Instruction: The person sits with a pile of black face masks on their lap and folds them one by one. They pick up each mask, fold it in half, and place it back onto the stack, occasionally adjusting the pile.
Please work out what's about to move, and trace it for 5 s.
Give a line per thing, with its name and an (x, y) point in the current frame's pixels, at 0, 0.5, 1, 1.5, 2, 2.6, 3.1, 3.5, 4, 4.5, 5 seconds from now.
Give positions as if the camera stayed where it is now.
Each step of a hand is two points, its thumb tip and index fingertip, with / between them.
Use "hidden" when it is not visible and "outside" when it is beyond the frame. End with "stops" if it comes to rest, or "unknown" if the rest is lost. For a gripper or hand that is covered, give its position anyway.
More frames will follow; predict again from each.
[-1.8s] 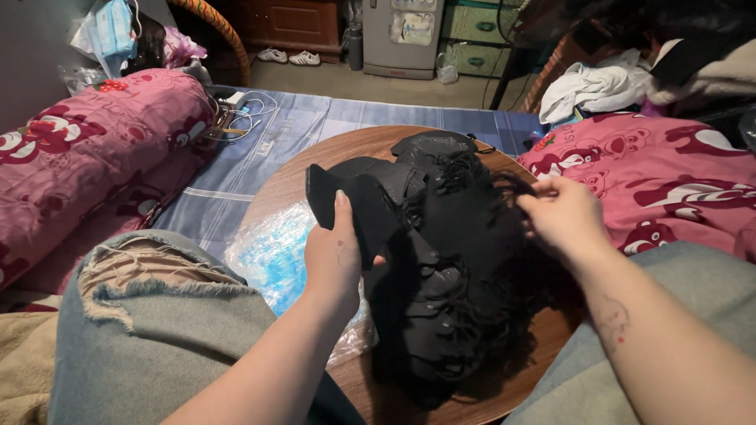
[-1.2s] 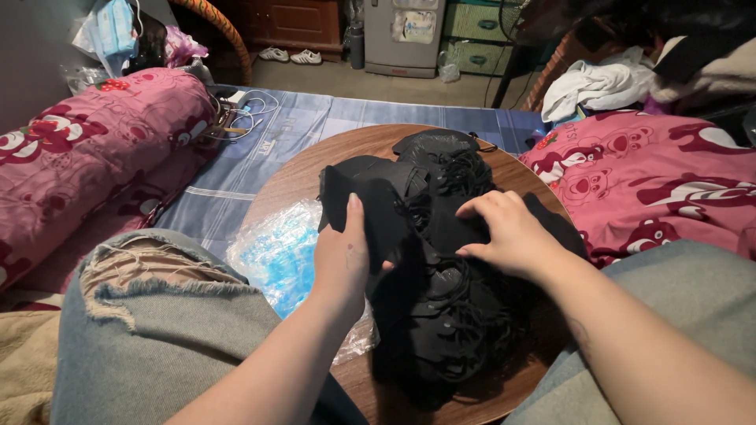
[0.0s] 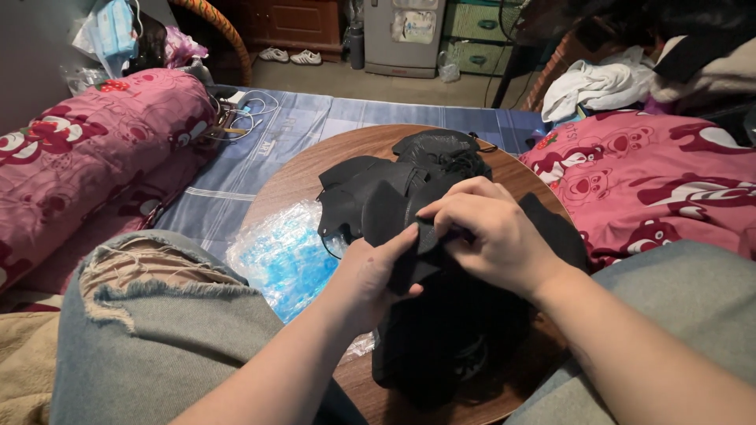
stack of folded black masks: (390, 224) (397, 227) (411, 238) (427, 242) (430, 247) (386, 227) (376, 226) (379, 228) (382, 230) (397, 240) (390, 237)
black face mask: (432, 224) (449, 223) (440, 235) (432, 242) (432, 247) hidden hidden hidden hidden hidden hidden
black face mask: hidden hidden hidden hidden hidden hidden (453, 226) (454, 226) (458, 227) (425, 209) (418, 218)
left hand: (423, 219)/(417, 239) (431, 225)/(422, 236) (435, 208)/(437, 237) (443, 232)/(437, 250) (436, 224)/(440, 252) (371, 201)/(374, 232) (360, 202)/(364, 229) (360, 211)/(359, 240) (366, 210)/(364, 240) (391, 206)/(405, 241) (409, 212)/(406, 232)
right hand: (447, 234)/(441, 235) (474, 185)/(474, 179) (444, 198)/(441, 183) (439, 209)/(433, 194) (437, 213)/(425, 202) (450, 227)/(453, 203) (458, 251)/(460, 214) (461, 251)/(465, 217) (479, 240)/(487, 229) (458, 209)/(435, 202) (450, 219)/(438, 194)

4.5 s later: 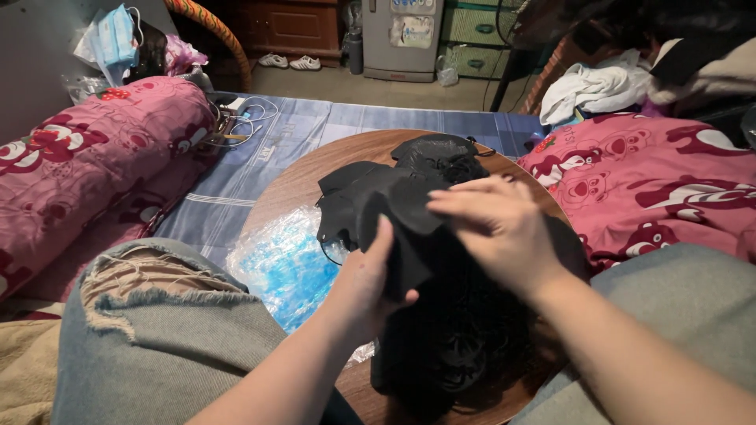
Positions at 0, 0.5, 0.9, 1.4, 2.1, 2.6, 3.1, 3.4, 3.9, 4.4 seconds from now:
stack of folded black masks: (396, 246) (389, 242) (399, 241) (421, 249) (428, 256) (446, 280) (412, 239) (393, 233) (396, 236) (397, 239)
black face mask: (423, 215) (416, 223) (447, 235) (430, 248) (431, 256) hidden hidden hidden hidden hidden
left hand: (389, 212)/(404, 246) (407, 218)/(405, 238) (430, 230)/(429, 248) (438, 232)/(431, 254) (439, 243)/(435, 263) (454, 264)/(442, 283) (392, 213)/(401, 246) (370, 206)/(376, 236) (375, 210)/(379, 236) (377, 214)/(382, 239)
right hand: (456, 214)/(433, 208) (448, 225)/(436, 199) (453, 206)/(452, 195) (440, 215)/(430, 202) (437, 220)/(427, 210) (424, 231)/(406, 212) (436, 240)/(434, 215) (446, 233)/(451, 217) (459, 256)/(460, 216) (461, 253)/(467, 223)

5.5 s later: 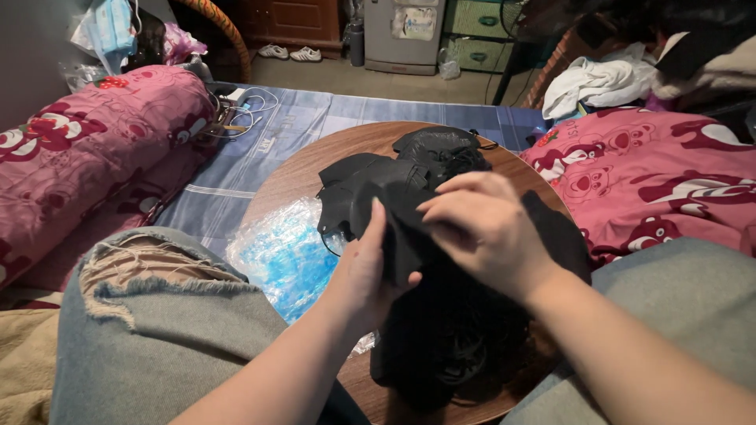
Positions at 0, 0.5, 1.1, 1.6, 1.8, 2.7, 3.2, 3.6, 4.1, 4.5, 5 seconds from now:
stack of folded black masks: (396, 238) (395, 230) (427, 242) (433, 246) (437, 248) (418, 226) (377, 215) (376, 218) (377, 225) (404, 238) (395, 243)
black face mask: (419, 222) (440, 220) (434, 241) (435, 246) (438, 248) hidden hidden hidden hidden hidden hidden
black face mask: hidden hidden hidden hidden hidden hidden (451, 229) (451, 229) (457, 227) (460, 201) (407, 216)
left hand: (385, 199)/(408, 228) (428, 219)/(423, 232) (444, 224)/(439, 243) (445, 232)/(441, 251) (446, 235)/(442, 254) (404, 207)/(415, 244) (359, 193)/(375, 222) (357, 194)/(370, 221) (357, 195)/(365, 229) (394, 204)/(401, 239) (342, 187)/(412, 214)
right hand: (432, 221)/(428, 220) (454, 199)/(459, 176) (440, 207)/(437, 193) (437, 209)/(432, 196) (440, 205)/(437, 184) (434, 231)/(432, 193) (450, 250)/(452, 197) (455, 257)/(454, 206) (458, 232)/(462, 221) (475, 186)/(466, 169) (426, 229)/(404, 234)

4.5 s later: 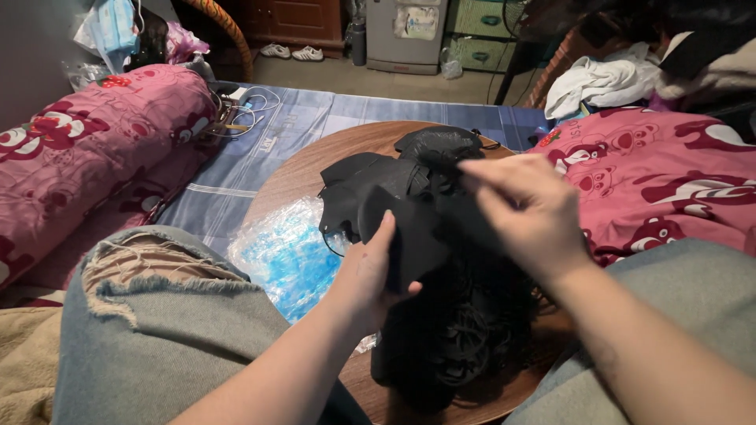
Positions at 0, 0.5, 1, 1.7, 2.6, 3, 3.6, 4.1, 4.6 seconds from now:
stack of folded black masks: (404, 237) (395, 242) (400, 244) (420, 230) (434, 265) (415, 224) (430, 244) (439, 241) (441, 241)
black face mask: (461, 201) (407, 215) (408, 232) (426, 230) hidden hidden hidden hidden hidden
clear plastic bag: hidden hidden hidden hidden hidden hidden hidden (301, 264) (265, 224)
black face mask: (352, 206) (352, 206) (352, 206) (352, 206) (352, 206) (352, 206) (352, 206) (352, 206) (346, 190)
left hand: (394, 203)/(401, 239) (342, 187)/(413, 214) (363, 178)/(424, 216) (436, 217)/(430, 242) (437, 254)/(422, 272) (413, 210)/(409, 239) (424, 233)/(403, 266) (295, 247)/(266, 256) (245, 221)/(227, 229)
right hand: (475, 185)/(466, 169) (426, 228)/(404, 233) (424, 238)/(404, 253) (454, 195)/(444, 193) (424, 223)/(404, 189) (445, 246)/(438, 207) (436, 217)/(428, 223) (448, 214)/(447, 224) (452, 213)/(447, 220)

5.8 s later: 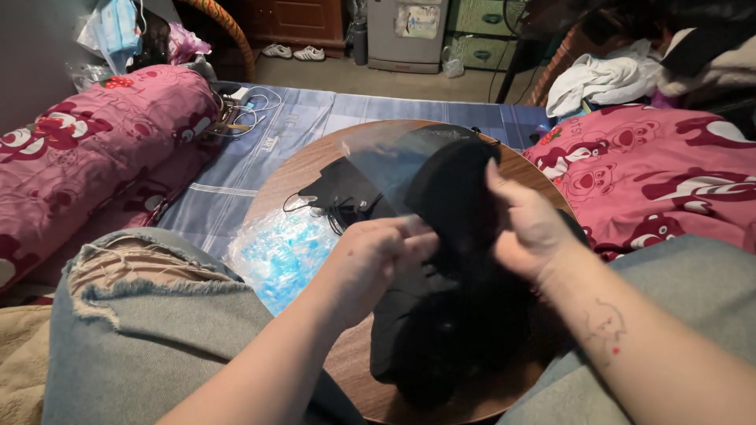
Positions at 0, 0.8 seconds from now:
stack of folded black masks: (457, 203) (463, 250)
clear plastic bag: (396, 177) (406, 270)
left hand: (411, 237)/(427, 225) (365, 202)/(383, 228)
right hand: (484, 163)/(454, 168) (459, 229)/(476, 242)

